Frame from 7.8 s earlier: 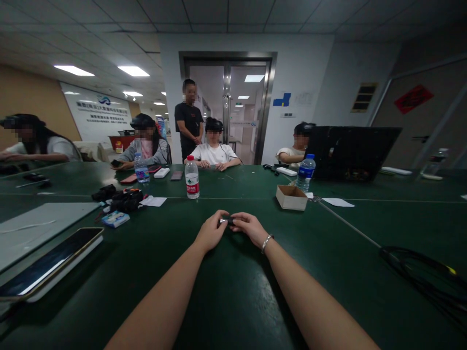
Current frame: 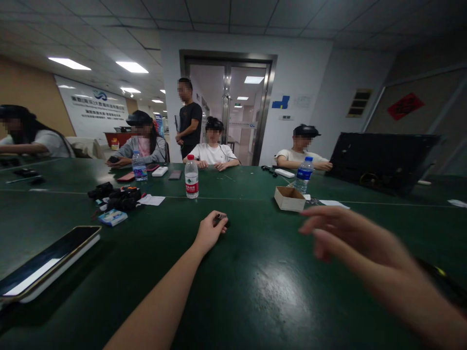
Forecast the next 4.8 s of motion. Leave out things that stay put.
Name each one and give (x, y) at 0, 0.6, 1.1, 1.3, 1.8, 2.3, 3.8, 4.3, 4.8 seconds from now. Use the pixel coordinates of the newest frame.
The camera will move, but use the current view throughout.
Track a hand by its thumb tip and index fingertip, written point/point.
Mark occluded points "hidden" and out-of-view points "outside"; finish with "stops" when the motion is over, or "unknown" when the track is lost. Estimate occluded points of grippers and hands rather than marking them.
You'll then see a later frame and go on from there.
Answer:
right hand: (312, 233)/(300, 220) (222, 218)/(221, 215) (229, 215)/(229, 211) (229, 215)/(229, 211) (230, 216)/(229, 211) (230, 216)/(229, 211) (230, 211)/(230, 213) stops

